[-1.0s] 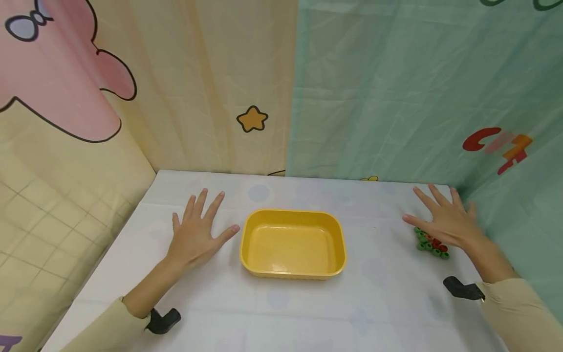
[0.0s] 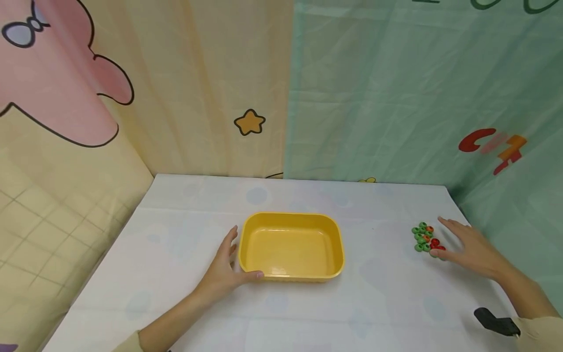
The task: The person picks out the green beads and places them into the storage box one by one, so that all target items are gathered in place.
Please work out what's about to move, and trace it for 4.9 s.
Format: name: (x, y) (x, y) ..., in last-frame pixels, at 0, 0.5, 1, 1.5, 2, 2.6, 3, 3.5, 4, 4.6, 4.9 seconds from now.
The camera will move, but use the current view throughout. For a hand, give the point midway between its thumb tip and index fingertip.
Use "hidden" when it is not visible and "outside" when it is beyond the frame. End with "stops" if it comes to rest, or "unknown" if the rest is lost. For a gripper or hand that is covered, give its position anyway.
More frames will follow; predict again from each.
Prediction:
green bead: (442, 256) (442, 256) (442, 256) (444, 252) (434, 238) (416, 227) (402, 218) (381, 212) (358, 207) (332, 203) (318, 201)
right hand: (436, 235) (448, 258) (442, 256) (443, 254) (434, 242) (415, 228) (401, 221) (379, 215) (356, 211) (330, 207) (315, 206)

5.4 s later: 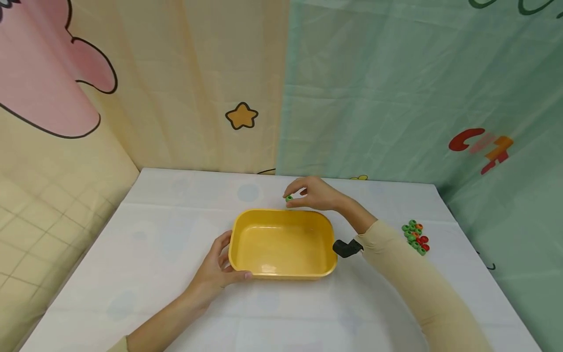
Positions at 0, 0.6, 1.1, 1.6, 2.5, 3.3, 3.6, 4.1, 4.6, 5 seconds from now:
green bead: (288, 198) (261, 206) (257, 236) stops
right hand: (282, 204) (255, 212) (248, 213) (259, 211) (287, 211) (320, 211) (327, 213) (341, 217) (355, 218) (366, 221)

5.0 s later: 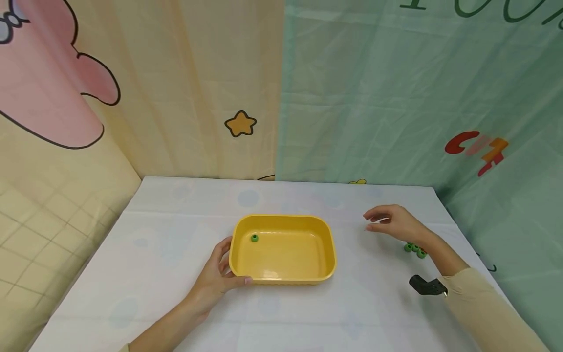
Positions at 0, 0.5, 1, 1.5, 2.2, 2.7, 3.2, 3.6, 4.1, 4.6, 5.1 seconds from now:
green bead: (421, 254) (421, 254) (421, 254) (421, 254) (421, 254) (421, 251) (421, 248) (417, 241) (405, 233) (387, 229) (372, 227)
right hand: (364, 224) (378, 225) (395, 230) (412, 240) (421, 252) (420, 255) (419, 251) (416, 246) (402, 237) (384, 233) (369, 230)

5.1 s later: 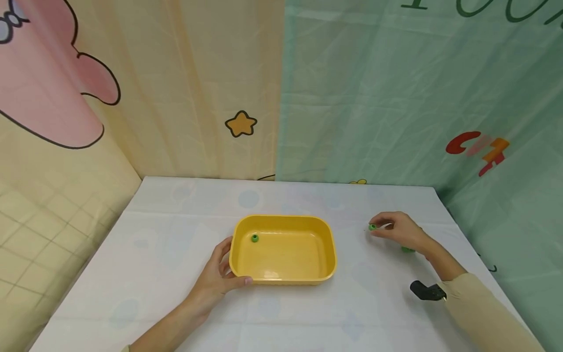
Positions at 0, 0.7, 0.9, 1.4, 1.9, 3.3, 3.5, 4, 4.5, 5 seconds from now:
green bead: (372, 227) (355, 220) (351, 220) (335, 213) (314, 211) (265, 212) (265, 239) stops
right hand: (370, 230) (352, 224) (349, 222) (332, 216) (311, 216) (261, 217) (261, 216) (277, 217) (294, 216) (310, 216)

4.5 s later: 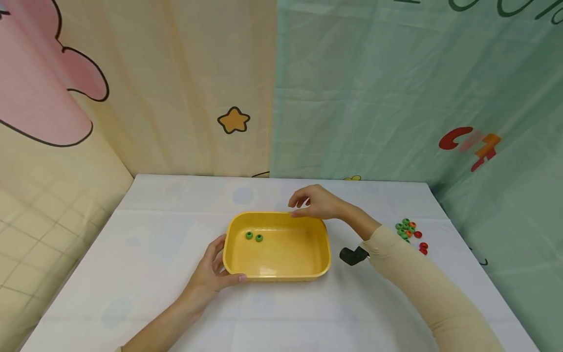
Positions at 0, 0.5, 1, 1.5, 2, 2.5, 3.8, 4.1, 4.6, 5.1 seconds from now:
green bead: (406, 243) (406, 243) (406, 243) (406, 243) (406, 243) (406, 243) (406, 243) (407, 239) (398, 226) (377, 221)
right hand: (288, 213) (304, 213) (326, 216) (348, 218) (371, 220) (391, 227) (405, 244) (406, 242) (394, 228) (375, 223)

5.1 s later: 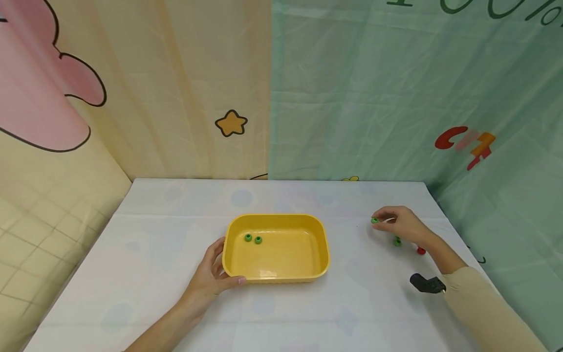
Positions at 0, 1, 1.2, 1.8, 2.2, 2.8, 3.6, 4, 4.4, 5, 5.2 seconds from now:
green bead: (375, 221) (340, 214) (333, 213) (303, 212) (283, 212) (270, 214) (269, 230) stops
right hand: (373, 223) (337, 218) (330, 216) (300, 217) (279, 217) (267, 218) (285, 216) (304, 215) (323, 213) (357, 211) (370, 209)

